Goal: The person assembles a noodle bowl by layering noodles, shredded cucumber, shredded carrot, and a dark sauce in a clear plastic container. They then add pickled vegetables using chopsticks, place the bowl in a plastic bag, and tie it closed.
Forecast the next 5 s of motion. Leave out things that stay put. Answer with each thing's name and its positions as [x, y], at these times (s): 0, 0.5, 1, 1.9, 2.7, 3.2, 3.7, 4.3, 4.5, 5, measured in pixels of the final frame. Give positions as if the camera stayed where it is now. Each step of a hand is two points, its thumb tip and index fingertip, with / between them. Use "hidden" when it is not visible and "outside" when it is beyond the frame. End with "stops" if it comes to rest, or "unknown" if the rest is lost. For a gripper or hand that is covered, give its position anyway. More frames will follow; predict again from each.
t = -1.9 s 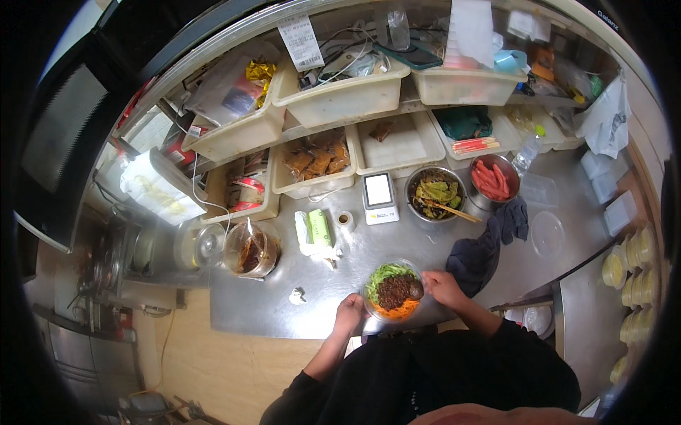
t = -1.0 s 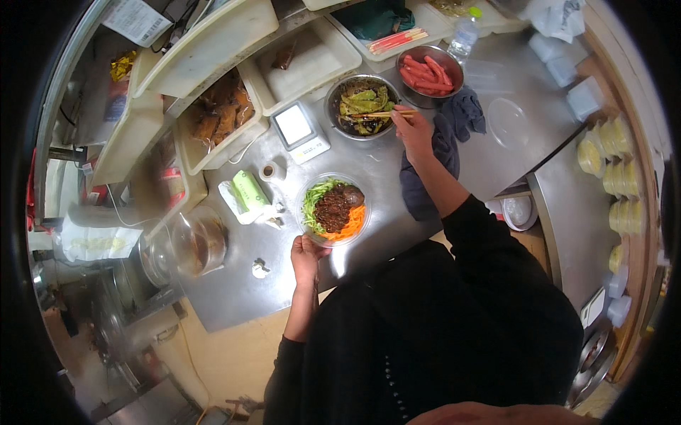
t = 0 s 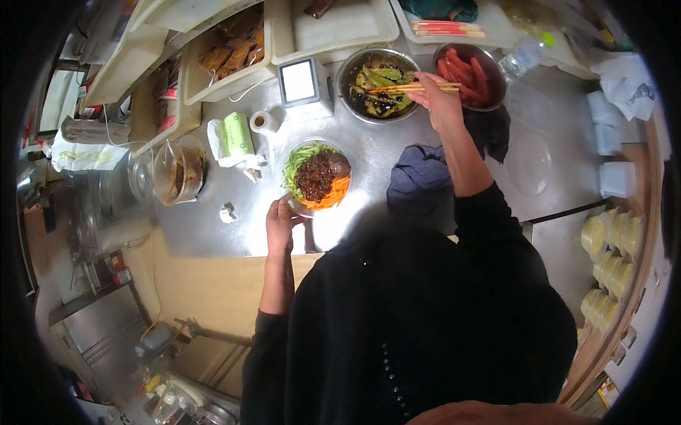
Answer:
pair of wooden chopsticks: [413, 88] [395, 94] [422, 76] [436, 88] [410, 88] [417, 79] [436, 71] [411, 104] [423, 95] [417, 66]
right hand: [423, 73]/[415, 73] [391, 96]/[391, 93] [439, 59]/[428, 68] [437, 77]/[429, 83] [398, 81]/[398, 88] [422, 62]/[413, 71] [434, 60]/[424, 64] [406, 110]/[402, 103] [417, 91]/[412, 86] [412, 55]/[405, 55]

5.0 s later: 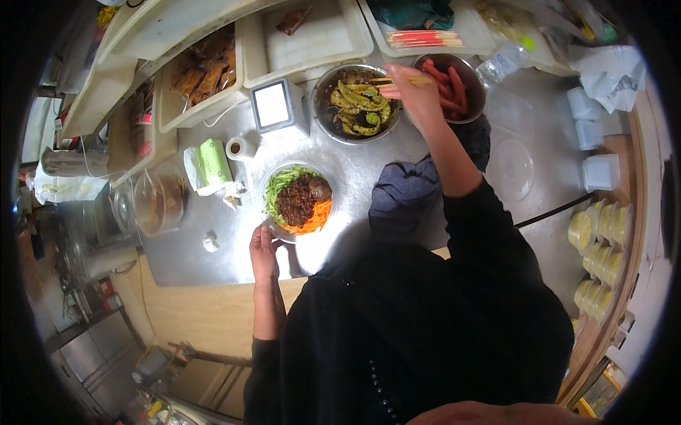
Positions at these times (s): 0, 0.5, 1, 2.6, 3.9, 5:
pair of wooden chopsticks: [394, 82] [389, 107] [391, 106] [392, 125] [426, 97] [405, 115]
right hand: [388, 70]/[381, 70] [388, 101]/[385, 101] [386, 101]/[380, 100] [387, 126]/[378, 121] [446, 87]/[435, 81] [394, 110]/[389, 108]

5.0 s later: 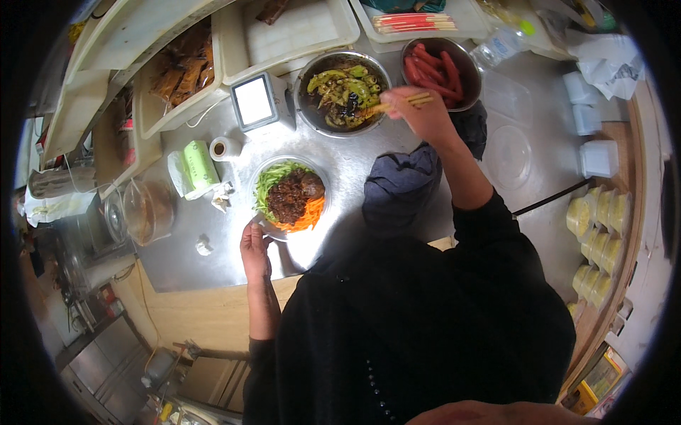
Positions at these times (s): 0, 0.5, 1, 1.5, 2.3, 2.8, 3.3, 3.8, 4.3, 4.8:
pair of wooden chopsticks: [396, 104] [405, 99] [418, 87] [378, 105] [409, 93] [369, 104] [366, 119] [377, 99] [367, 104] [387, 89]
right hand: [384, 100]/[379, 97] [404, 93]/[396, 92] [407, 85]/[404, 80] [378, 87]/[371, 89] [421, 74]/[409, 77] [360, 95]/[354, 95] [358, 124]/[353, 121] [367, 91]/[362, 93] [359, 103]/[355, 100] [378, 80]/[375, 82]

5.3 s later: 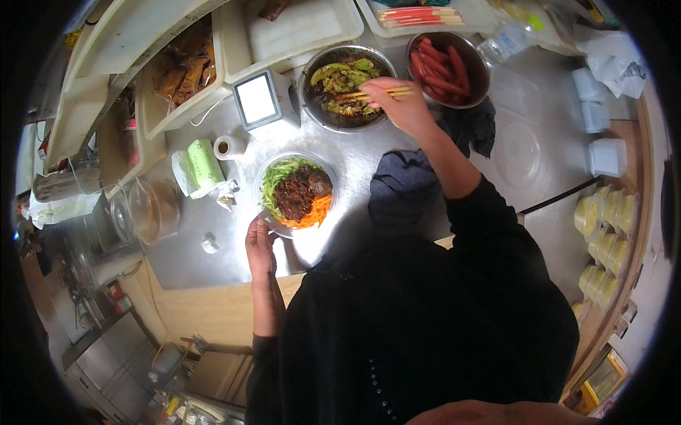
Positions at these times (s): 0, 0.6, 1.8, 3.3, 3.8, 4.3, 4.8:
pair of wooden chopsticks: [373, 95] [375, 92] [383, 108] [400, 97] [324, 202] [248, 281] [238, 263]
portion of pickled green peppers: hidden hidden [352, 108] [348, 77] [307, 155] [307, 205] [298, 206]
left hand: [260, 220]/[269, 213] [260, 220]/[268, 211] [259, 220]/[270, 216] [266, 209]/[279, 211] [269, 206]/[281, 210] stops
right hand: [367, 89]/[361, 86] [369, 86]/[367, 85] [379, 112]/[371, 106] [440, 66]/[427, 55] [371, 137]/[359, 137] [283, 231]/[286, 222] [264, 231]/[256, 221]

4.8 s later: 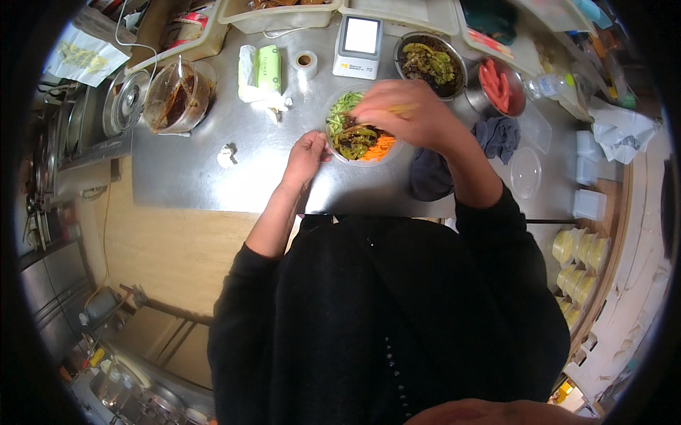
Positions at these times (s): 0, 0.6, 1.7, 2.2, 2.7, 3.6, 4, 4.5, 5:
pair of wooden chopsticks: [381, 116] [404, 129] [400, 144] [415, 147] [440, 96] stops
round clear plastic lid: [526, 172] [526, 172] [526, 172] [526, 172] [526, 172] [526, 172] [525, 178] [409, 182] [363, 128]
portion of pickled green peppers: [354, 141] [348, 139] [341, 135] stops
left hand: [324, 134]/[331, 144] [322, 135]/[328, 145] [317, 136]/[322, 147] [315, 138]/[320, 147] [281, 132]/[282, 138] [377, 138]/[388, 123] [402, 216]/[404, 206] [363, 184]/[368, 170] [323, 112]/[318, 119]
right hand: [365, 125]/[355, 115] [391, 138]/[387, 130] [394, 155]/[389, 149] [415, 157]/[409, 152] [436, 107]/[431, 89] [496, 205]/[504, 202] [515, 190]/[517, 187] [441, 161]/[439, 153] [398, 113]/[398, 113]

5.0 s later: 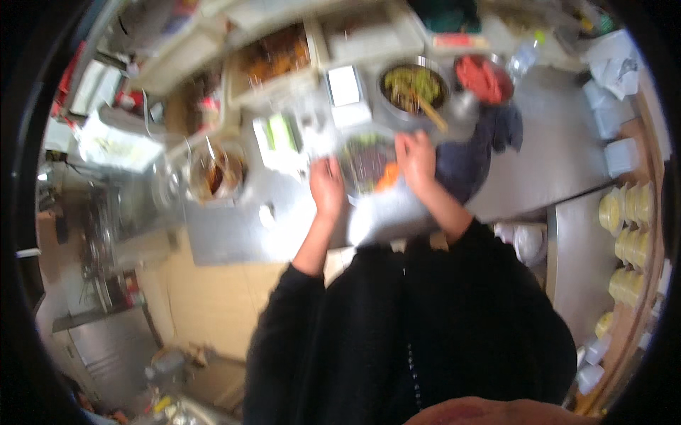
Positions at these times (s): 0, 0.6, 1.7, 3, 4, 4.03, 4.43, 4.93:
left hand: [334, 160]/[333, 167] [336, 154]/[334, 161] [338, 154]/[336, 162] [340, 158]/[338, 164] [390, 196]/[352, 148] [390, 196]/[352, 148] [389, 193]/[353, 150] [381, 183]/[346, 142]
right hand: [398, 141]/[399, 140] [398, 138]/[400, 140] [400, 140]/[401, 139] [400, 142]/[402, 142] [378, 169]/[371, 131] [377, 169]/[371, 131] [375, 172]/[372, 131] [374, 157]/[370, 126]

